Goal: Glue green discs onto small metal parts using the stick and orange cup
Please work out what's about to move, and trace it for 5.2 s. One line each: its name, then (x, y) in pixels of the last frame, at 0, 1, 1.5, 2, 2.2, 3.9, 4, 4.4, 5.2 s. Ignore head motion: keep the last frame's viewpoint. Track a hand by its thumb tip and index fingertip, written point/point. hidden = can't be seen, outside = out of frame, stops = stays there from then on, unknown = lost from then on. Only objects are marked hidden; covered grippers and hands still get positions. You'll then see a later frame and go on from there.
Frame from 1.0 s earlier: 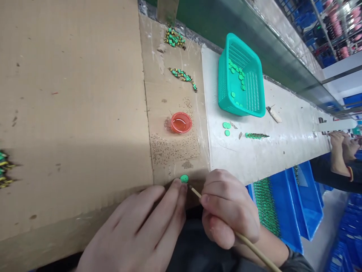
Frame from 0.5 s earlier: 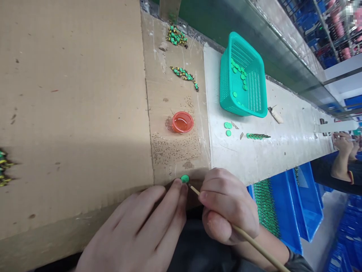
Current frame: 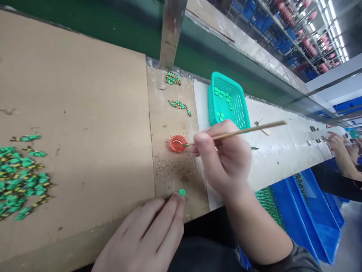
wooden glue stick with metal tip: (233, 134) (250, 155) (242, 230) (238, 224) (236, 222) (222, 202) (218, 198) (203, 194) (244, 175)
green disc: (182, 193) (183, 191) (184, 192) (183, 192) (183, 192) (193, 204) (193, 204) (194, 197) (192, 192)
small green and gold figure: hidden hidden hidden hidden hidden hidden hidden (175, 217) (189, 191)
left hand: (172, 222)/(180, 213) (171, 222)/(180, 211) (172, 231)/(182, 213) stops
right hand: (200, 135)/(199, 147) (203, 152)/(204, 167) (206, 207)/(200, 213) (205, 203)/(199, 212) (204, 202)/(196, 212) (204, 206)/(205, 208) (204, 201)/(205, 203) (199, 198)/(191, 198) (239, 186)/(248, 172)

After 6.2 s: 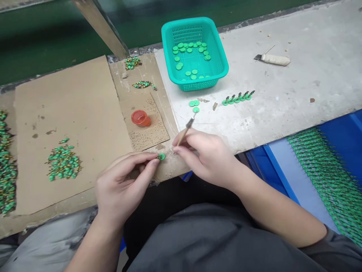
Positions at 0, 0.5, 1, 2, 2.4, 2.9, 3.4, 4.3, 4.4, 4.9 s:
wooden glue stick with metal tip: (185, 131) (162, 135) (136, 132) (161, 153) (186, 126) (185, 130) (184, 131) (279, 149) (284, 150) (315, 150)
green disc: (162, 156) (161, 158) hidden hidden (161, 157) (148, 178) (145, 194) (255, 100) (252, 101) (249, 104)
small green and gold figure: (159, 157) (159, 158) hidden hidden (157, 157) (139, 174) (135, 187) (224, 122) (230, 118) (254, 100)
left hand: (155, 160)/(157, 157) (155, 161)/(157, 157) (154, 160)/(156, 158) (155, 161)/(157, 160) (153, 159)/(156, 156) (139, 170)/(134, 175) (138, 181)/(135, 179) (256, 94)/(254, 96) (257, 95)/(255, 95) (194, 113)/(195, 118)
right hand: (175, 147)/(175, 153) (159, 149)/(163, 159) (152, 150)/(149, 155) (155, 159)/(160, 167) (166, 144)/(173, 147) (165, 145)/(173, 147) (164, 146)/(172, 148) (267, 151)/(261, 156) (272, 152)/(265, 155) (297, 156)/(285, 162)

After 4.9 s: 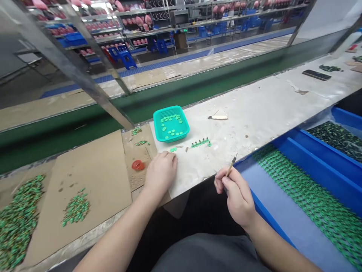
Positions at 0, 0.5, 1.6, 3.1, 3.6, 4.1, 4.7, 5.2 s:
wooden glue stick with metal tip: (229, 170) (191, 172) (134, 147) (141, 202) (129, 201) (130, 199) (127, 154) (130, 154)
green disc: hidden hidden (143, 196) (146, 195) (150, 196) (146, 195) (141, 194) (141, 194)
left hand: (173, 157)/(175, 160) (157, 177)/(160, 182) (138, 212)/(145, 204) (140, 218)/(147, 209) (144, 221)/(149, 211) (141, 220)/(146, 210) (141, 211)/(143, 201) (141, 211)/(142, 202)
right hand: (223, 175)/(217, 180) (192, 182)/(185, 170) (125, 146)/(133, 153) (132, 201)/(140, 202) (124, 198)/(131, 207) (125, 196)/(132, 205) (119, 159)/(127, 166) (121, 159)/(130, 166)

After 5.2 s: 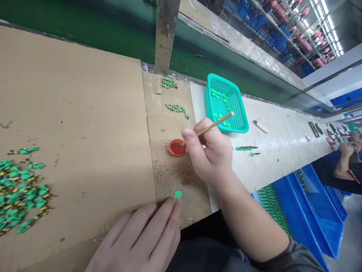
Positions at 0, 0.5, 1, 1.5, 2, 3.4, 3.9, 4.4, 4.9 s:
wooden glue stick with metal tip: (207, 129) (246, 220) (234, 215) (232, 216) (228, 226) (211, 212) (242, 256) (259, 251) (242, 184)
small green and gold figure: hidden hidden hidden hidden hidden hidden hidden (236, 259) (186, 207)
left hand: (175, 222)/(178, 208) (173, 226)/(181, 211) (174, 228)/(180, 214) (172, 230)/(179, 216) (173, 224)/(182, 212) unknown
right hand: (183, 129)/(193, 149) (210, 201)/(206, 214) (201, 201)/(200, 218) (198, 203)/(195, 217) (205, 203)/(193, 196) (197, 213)/(195, 217) (221, 260)/(217, 263) (238, 256)/(233, 255) (233, 196)/(227, 180)

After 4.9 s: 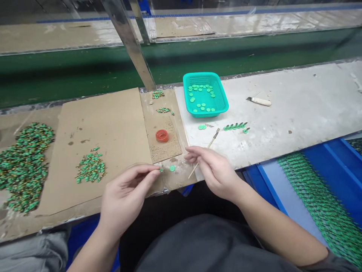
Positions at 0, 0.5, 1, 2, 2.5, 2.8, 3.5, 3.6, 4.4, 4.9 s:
wooden glue stick with metal tip: (204, 153) (198, 144) (199, 145) (166, 144) (158, 164) (181, 144) (164, 169) (162, 173) (208, 151) (207, 151)
green disc: (173, 168) (172, 168) (172, 168) hidden hidden (174, 167) hidden hidden (173, 194) (172, 173)
small green and gold figure: (161, 170) (170, 167) (171, 166) hidden hidden (173, 167) hidden hidden (167, 189) (169, 173)
left hand: (157, 170)/(156, 173) (165, 169)/(167, 168) (168, 170)/(171, 167) (168, 173)/(171, 169) (166, 173)/(167, 171) (168, 172)/(173, 168) (167, 173)/(169, 173) (167, 173)/(169, 172) (167, 183)/(166, 186) (168, 174)/(169, 176)
right hand: (198, 162)/(186, 150) (192, 152)/(192, 156) (193, 152)/(193, 157) (171, 160)/(168, 161) (171, 168)/(163, 169) (178, 157)/(175, 164) (173, 169)/(167, 173) (173, 170)/(167, 174) (196, 157)/(197, 161) (195, 159)/(196, 163)

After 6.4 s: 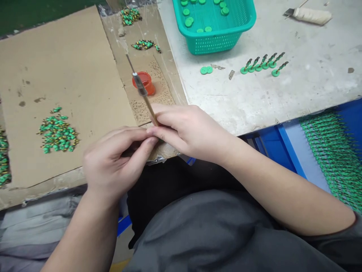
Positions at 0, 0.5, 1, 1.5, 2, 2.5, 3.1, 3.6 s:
wooden glue stick with metal tip: (145, 96) (167, 101) (160, 119) (213, 81) (207, 100) (168, 119) (146, 130) (204, 116)
left hand: (153, 138)/(156, 137) (154, 138)/(157, 138) (152, 139)/(155, 141) (147, 135)/(151, 136) (145, 135)/(148, 139) (151, 143)/(156, 143) (150, 142)/(153, 147) (152, 144)/(155, 144)
right hand: (145, 131)/(153, 137) (148, 127)/(163, 141) (145, 136)/(153, 143) (177, 105)/(190, 116) (174, 120)/(185, 130) (146, 137)/(161, 144) (141, 142)/(151, 149) (167, 127)/(163, 137)

